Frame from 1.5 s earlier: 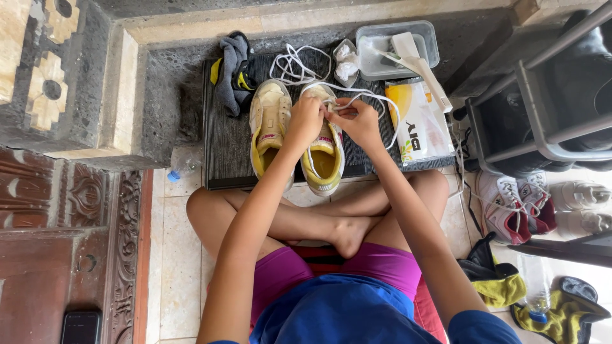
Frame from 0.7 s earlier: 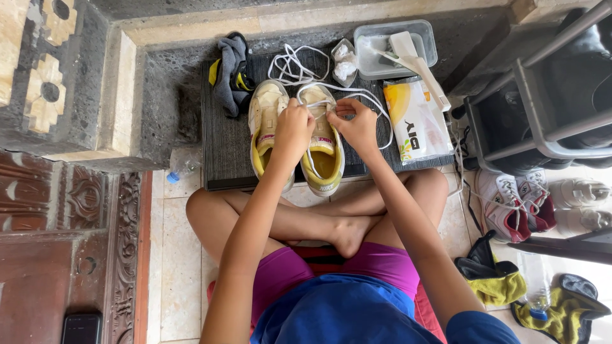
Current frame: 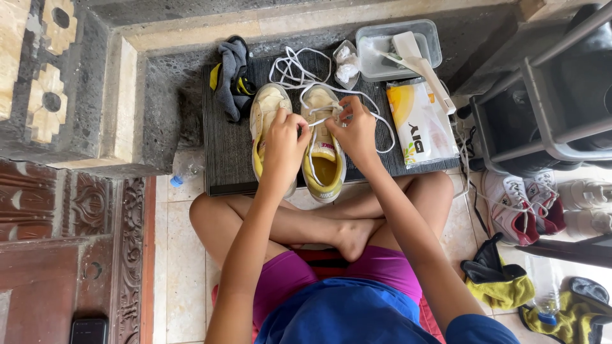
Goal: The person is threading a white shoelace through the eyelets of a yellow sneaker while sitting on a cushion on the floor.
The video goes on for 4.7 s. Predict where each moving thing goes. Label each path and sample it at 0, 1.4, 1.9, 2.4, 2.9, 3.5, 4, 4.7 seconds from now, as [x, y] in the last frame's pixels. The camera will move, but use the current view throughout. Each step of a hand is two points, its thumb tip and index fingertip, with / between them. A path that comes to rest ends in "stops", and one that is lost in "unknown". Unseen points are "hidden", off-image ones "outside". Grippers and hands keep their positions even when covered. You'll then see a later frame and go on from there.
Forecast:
white shoelace: [344, 94] [329, 90] [326, 108] [324, 111] [322, 111] [326, 117] [322, 125] [320, 124]
left hand: [304, 129]/[302, 131] [317, 95]/[315, 80] [307, 119]/[314, 114] [319, 139]/[314, 129] [322, 142]/[329, 135] [315, 141]/[315, 133] [302, 143]/[311, 152] [310, 136]/[315, 131]
right hand: [333, 119]/[342, 105] [360, 101]/[363, 90] [356, 117]/[355, 115] [331, 122]/[340, 116] [331, 124]/[333, 114] [329, 126]/[329, 115] [333, 122]/[334, 117] [324, 123]/[326, 114]

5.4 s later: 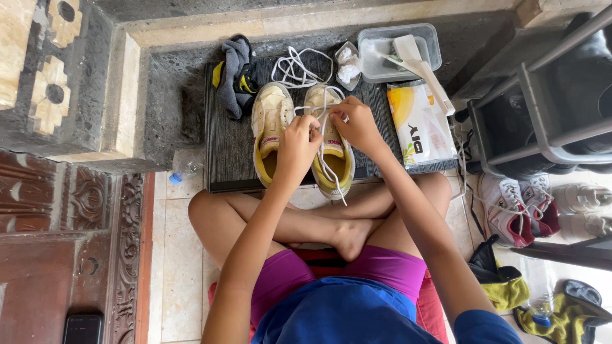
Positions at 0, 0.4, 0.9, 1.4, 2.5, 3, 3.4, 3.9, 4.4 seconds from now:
white shoelace: [324, 122] [325, 128] [325, 135] [326, 129] [318, 144] [333, 159] [325, 136] [325, 135] [336, 130]
left hand: [314, 134]/[315, 128] [319, 132]/[318, 128] [325, 138]/[324, 125] [327, 123]/[328, 124] [286, 153]/[297, 156] [313, 156]/[320, 156] [317, 128]/[334, 128] [320, 127]/[322, 125] [322, 129]/[322, 122]
right hand: [333, 116]/[329, 112] [329, 123]/[324, 117] [326, 136]/[324, 124] [338, 129]/[344, 113] [349, 121]/[347, 109] [334, 122]/[333, 114] [332, 124]/[330, 114] [328, 129]/[326, 125] [331, 122]/[331, 127]

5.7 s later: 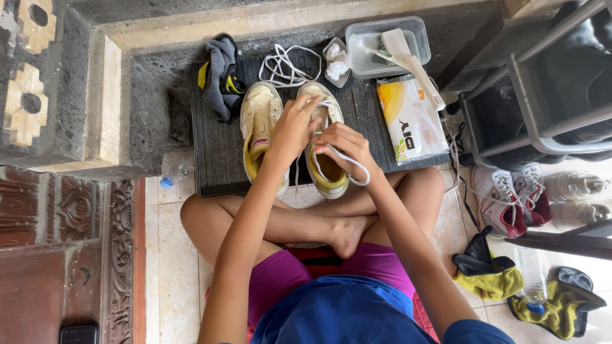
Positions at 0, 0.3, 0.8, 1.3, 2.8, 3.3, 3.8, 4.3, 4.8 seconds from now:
white shoelace: [335, 151] [341, 148] [342, 132] [346, 127] [333, 127] [324, 127] [272, 124] [267, 125] [260, 136]
left hand: [319, 119]/[321, 102] [318, 118]/[321, 108] [325, 128]/[332, 122] [330, 123]/[335, 121] [316, 124]/[319, 126] [300, 131]/[294, 139] [205, 81]/[220, 89] [180, 79]/[203, 84] [169, 87]/[183, 103]
right hand: [314, 147]/[314, 144] [317, 142]/[316, 139] [328, 124]/[324, 123] [341, 117]/[347, 117] [334, 125]/[325, 113] [322, 132]/[321, 125] [336, 109]/[319, 106] [307, 155]/[305, 140] [332, 157]/[323, 153]

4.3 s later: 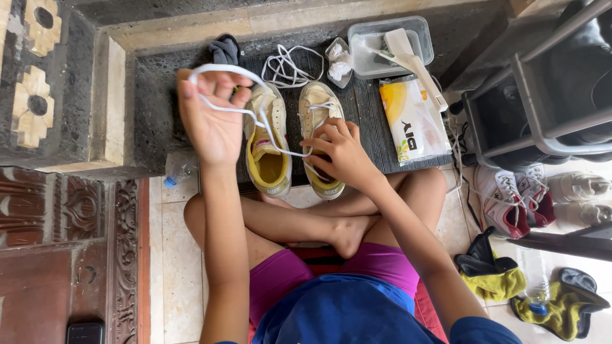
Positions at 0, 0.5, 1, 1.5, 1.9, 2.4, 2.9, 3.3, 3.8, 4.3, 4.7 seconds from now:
white shoelace: [268, 129] [261, 140] [290, 161] [311, 164] [323, 141] [323, 142] [320, 152] [301, 168] [296, 171] [283, 173] [282, 164]
left hand: [182, 85]/[204, 90] [171, 93]/[185, 108] [282, 115]/[270, 114] [318, 129]/[310, 123] [317, 133]/[312, 124] [315, 133]/[311, 123] [295, 122]/[304, 113] [272, 128]/[270, 116] [257, 111]/[257, 101] [207, 85]/[185, 77] [251, 56]/[197, 8]
right hand: [308, 157]/[306, 143] [333, 160]/[324, 156] [314, 150]/[323, 142] [326, 123]/[328, 130] [353, 87]/[342, 103] [348, 97]/[345, 119] [357, 112]/[355, 134] [354, 113]/[346, 129] [355, 103]/[346, 119] [358, 102]/[357, 122] [352, 99]/[342, 112]

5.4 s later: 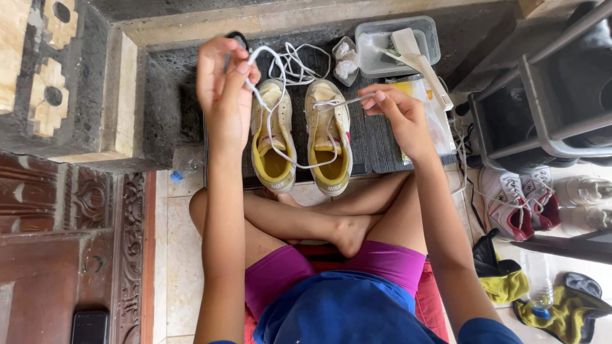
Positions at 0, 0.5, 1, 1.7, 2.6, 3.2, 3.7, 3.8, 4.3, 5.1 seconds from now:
white shoelace: [287, 158] [284, 159] [296, 165] [298, 166] [307, 153] [317, 134] [314, 136] [313, 137] [314, 128] [317, 128]
left hand: [250, 68]/[236, 49] [248, 77]/[252, 68] [281, 115]/[270, 109] [277, 140]/[283, 122] [273, 112]/[278, 93] [311, 108]/[314, 105] [312, 107]/[313, 110] [312, 106]/[312, 109] [315, 104]/[311, 105] [311, 156]/[318, 135]
right hand: [378, 95]/[363, 109] [352, 84]/[344, 103] [342, 66]/[336, 84] [345, 71]/[339, 92] [349, 74]/[343, 93] [323, 106]/[320, 118] [337, 105]/[337, 103] [337, 104]/[338, 100] [338, 103]/[339, 101] [340, 116]/[334, 110]

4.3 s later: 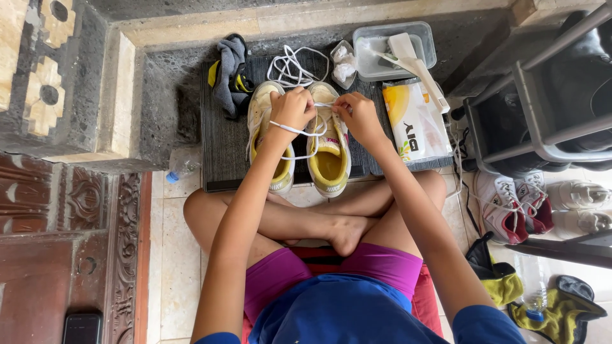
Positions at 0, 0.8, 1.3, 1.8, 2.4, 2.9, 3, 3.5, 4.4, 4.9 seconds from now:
left hand: [313, 108]/[309, 108] [309, 159]/[317, 139] [312, 160]/[317, 153] [306, 148]/[308, 133] [314, 155]/[307, 134] [316, 154]/[305, 142] [315, 154]/[304, 145] [319, 166]/[305, 160] [311, 146]/[305, 150] [320, 158]/[314, 140]
right hand: [337, 107]/[337, 105] [338, 120]/[332, 114] [326, 149]/[320, 140] [325, 148]/[321, 145] [317, 163]/[312, 155] [319, 168]/[317, 159] [320, 168]/[317, 159] [329, 154]/[324, 147] [322, 161]/[320, 154] [333, 155]/[327, 149]

